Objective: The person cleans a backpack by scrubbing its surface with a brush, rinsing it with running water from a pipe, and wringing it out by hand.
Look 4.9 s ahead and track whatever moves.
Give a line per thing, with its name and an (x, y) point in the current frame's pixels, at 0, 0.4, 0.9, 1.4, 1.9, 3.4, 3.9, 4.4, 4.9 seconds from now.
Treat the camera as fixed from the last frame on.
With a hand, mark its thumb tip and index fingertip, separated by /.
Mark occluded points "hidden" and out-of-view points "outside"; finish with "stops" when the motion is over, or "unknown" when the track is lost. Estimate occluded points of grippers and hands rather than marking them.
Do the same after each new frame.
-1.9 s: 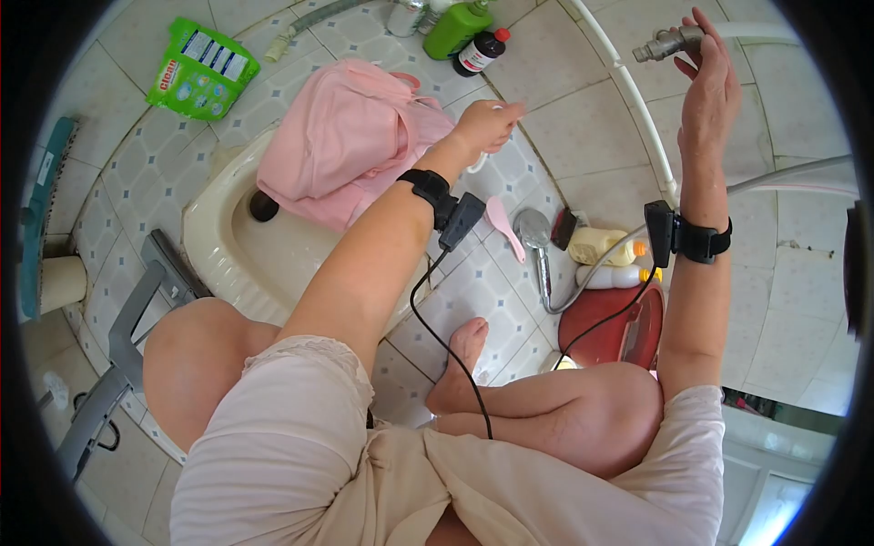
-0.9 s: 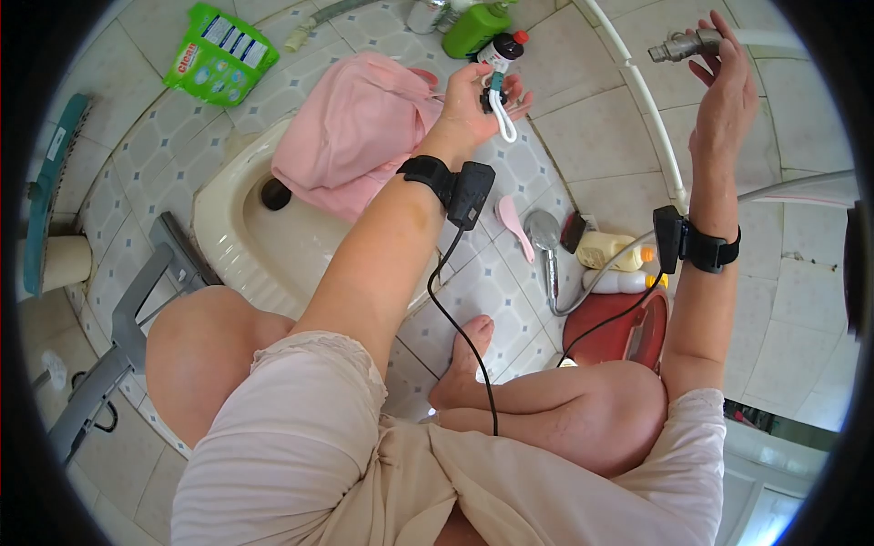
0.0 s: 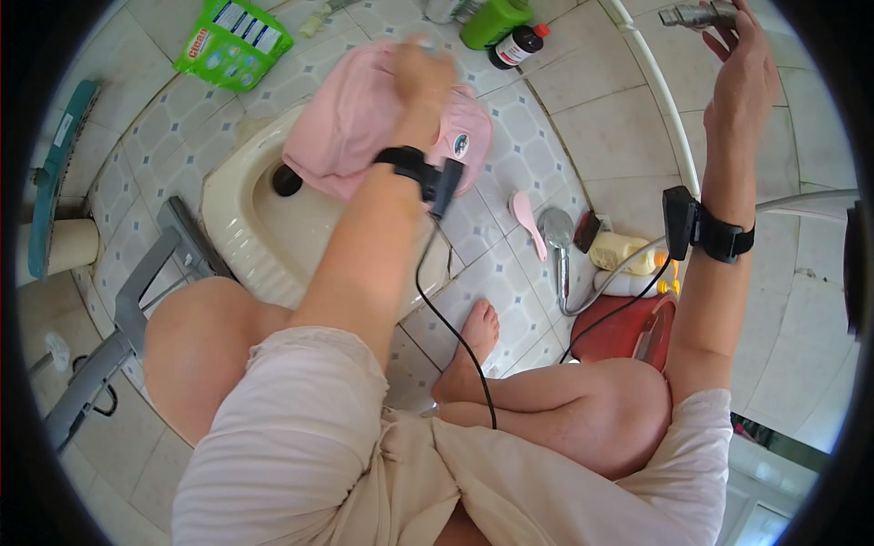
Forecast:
pink backpack: (376, 120) (436, 133) (486, 137) (482, 126) (487, 130) (482, 132) (513, 156) (507, 139) (511, 144)
white and teal scrub brush: hidden hidden (480, 85) (483, 137) (479, 80) (452, 76) (532, 93) (484, 166) (491, 125)
left hand: (451, 56)/(424, 41) (454, 89)/(426, 58) (490, 104)/(490, 75) (486, 138)/(487, 121) (488, 88)/(488, 78) (476, 88)/(468, 76) (548, 109)/(537, 94) (481, 168)/(488, 157) (494, 137)/(493, 119)
right hand: (748, 12)/outside (752, 23)/outside (759, 59)/(744, 29) (748, 46)/(734, 18) (740, 45)/(733, 24) (727, 40)/(728, 24) (727, 26)/(727, 7) (730, 44)/(730, 28) (728, 49)/(730, 30)

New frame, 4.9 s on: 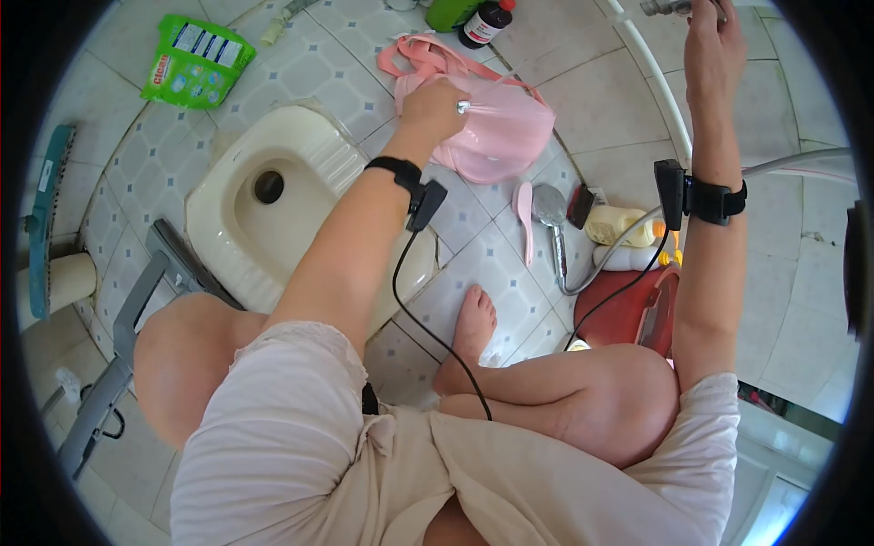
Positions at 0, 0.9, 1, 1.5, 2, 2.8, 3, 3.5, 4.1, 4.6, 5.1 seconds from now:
pink backpack: (485, 123) (477, 131) (473, 134) (486, 126) (458, 107) (453, 94) (428, 136) (444, 154) (485, 140) (448, 133) (491, 114)
white and teal scrub brush: (462, 106) (465, 129) (457, 136) (519, 55) hidden hidden hidden hidden (471, 94) (492, 74) (519, 52)
left hand: (466, 119)/(464, 100) (465, 138)/(463, 123) (463, 120)/(458, 97) (542, 73)/(524, 49) (518, 185)/(487, 163) (549, 105)/(548, 87) (468, 190)/(451, 181) (470, 137)/(447, 133) (506, 49)/(500, 58) (488, 142)/(464, 126) (536, 12)/(549, 19)
right hand: outside outside outside outside outside outside outside (734, 4)/outside (739, 8)/outside stops

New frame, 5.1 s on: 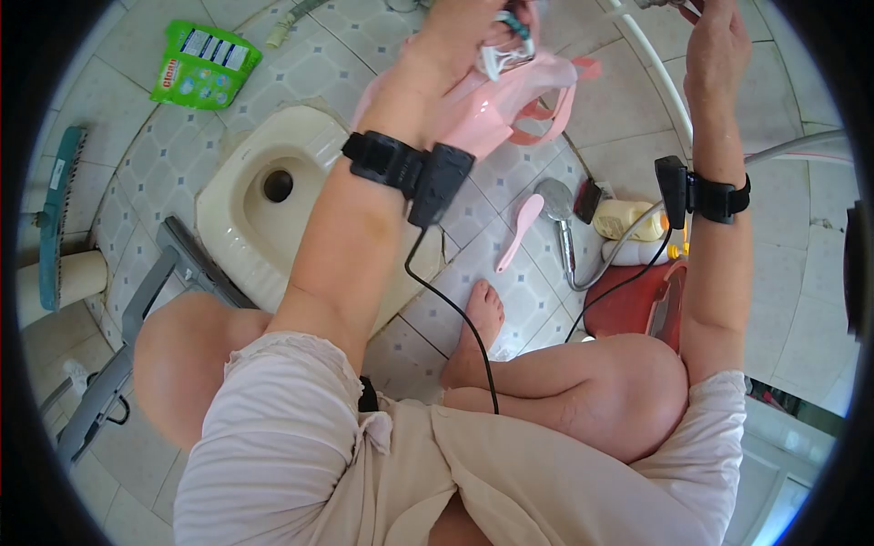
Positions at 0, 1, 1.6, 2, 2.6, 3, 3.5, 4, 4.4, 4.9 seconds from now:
pink backpack: (485, 102) (474, 132) (470, 136) (484, 115) (454, 115) (512, 110) (536, 117) (556, 75) (558, 89) (562, 91)
white and teal scrub brush: (508, 41) (428, 134) (427, 124) (536, 48) (358, 93) (516, 60) (538, 82) (525, 85) (514, 40) (528, 38)
left hand: (522, 1)/(535, 8) (451, 98)/(435, 74) (450, 119)/(433, 109) (538, 53)/(538, 43) (391, 100)/(358, 101) (528, 85)/(515, 63) (555, 94)/(554, 85) (522, 55)/(540, 70) (557, 39)/(539, 41) (575, 53)/(553, 48)

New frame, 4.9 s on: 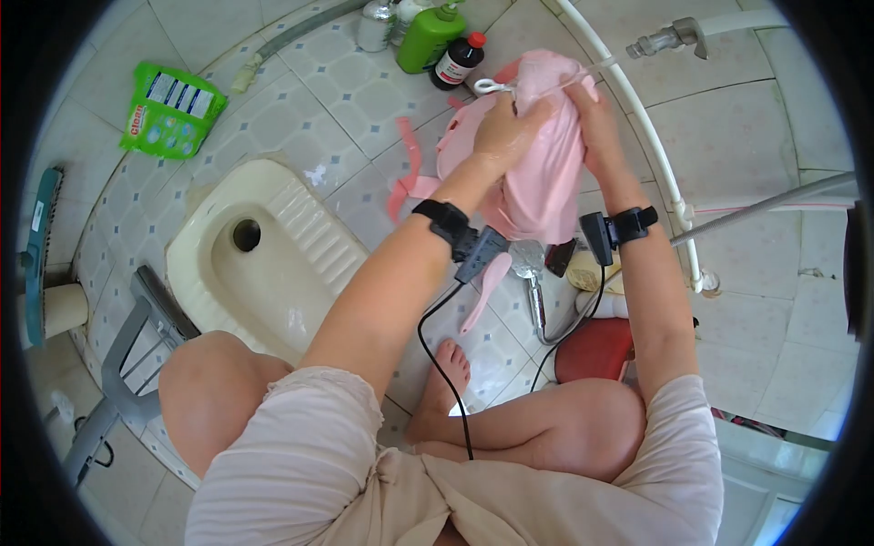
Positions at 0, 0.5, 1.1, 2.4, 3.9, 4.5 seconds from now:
pink backpack: (530, 150) (492, 152) (460, 161) (470, 162) (529, 165) (531, 186)
white and teal scrub brush: (494, 89) (477, 119) (439, 179) (449, 165) (568, 99) hidden
left hand: (546, 106)/(522, 99) (492, 145)/(488, 123) (434, 193)/(443, 182) (430, 112)/(445, 121) (570, 112)/(557, 94) (551, 119)/(545, 111)
right hand: (570, 82)/(559, 82) (578, 100)/(578, 93) (527, 122)/(542, 118) (487, 149)/(502, 146) (572, 106)/(548, 112) (571, 94)/(558, 76)

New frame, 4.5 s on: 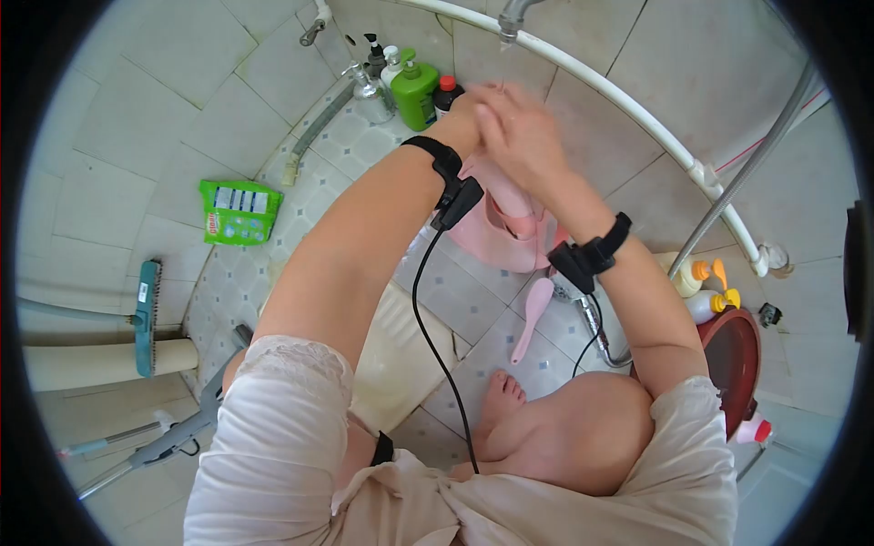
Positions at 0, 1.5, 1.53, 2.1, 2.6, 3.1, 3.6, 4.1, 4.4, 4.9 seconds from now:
pink backpack: (503, 212) (466, 195) (465, 195) (492, 187) (440, 179) (451, 177) (439, 194) (438, 194) (438, 219) (451, 190)
white and teal scrub brush: hidden (429, 100) (429, 99) (448, 127) (407, 102) hidden hidden hidden (377, 187) (364, 166)
left hand: (511, 135)/(509, 128) (441, 93)/(454, 94) (442, 93)/(455, 94) (471, 176)/(457, 120) (415, 125)/(427, 111) (406, 127)/(413, 123) (390, 149)/(392, 144) (382, 164)/(394, 151) (383, 192)/(387, 189) (381, 143)/(383, 132)
right hand: (478, 111)/(473, 97) (510, 119)/(538, 112) (507, 121)/(536, 106) (552, 85)/(547, 92) (486, 122)/(506, 96) (512, 213)/(509, 198) (527, 207)/(511, 196) (472, 227)/(470, 205) (496, 260)/(506, 244) (524, 186)/(537, 179)

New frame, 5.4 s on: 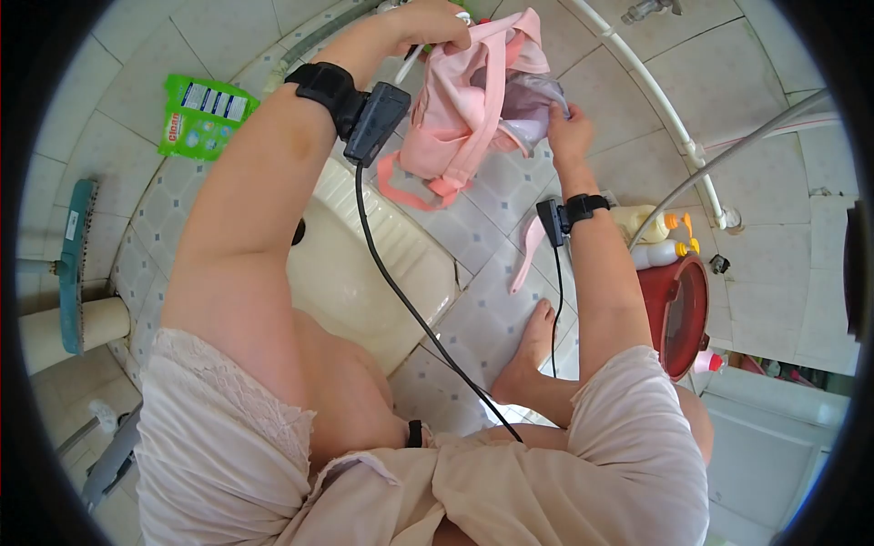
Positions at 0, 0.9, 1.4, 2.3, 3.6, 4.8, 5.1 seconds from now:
pink backpack: (475, 102) (451, 138) (447, 147) (458, 141) (524, 110) (492, 104) (495, 98)
white and teal scrub brush: (412, 57) hidden hidden hidden (453, 47) (426, 121) (415, 104)
left hand: (455, 49)/(465, 40) (377, 119)/(379, 120) (390, 118)/(377, 109) (384, 120)/(385, 118) (459, 63)/(466, 57) (459, 61)/(443, 75) (455, 43)/(435, 60)
right hand: (552, 101)/(561, 104) (511, 100)/(511, 102) (505, 137)/(509, 135) (479, 148)/(483, 133) (583, 71)/(578, 80) (534, 96)/(544, 79) (543, 77)/(547, 85)

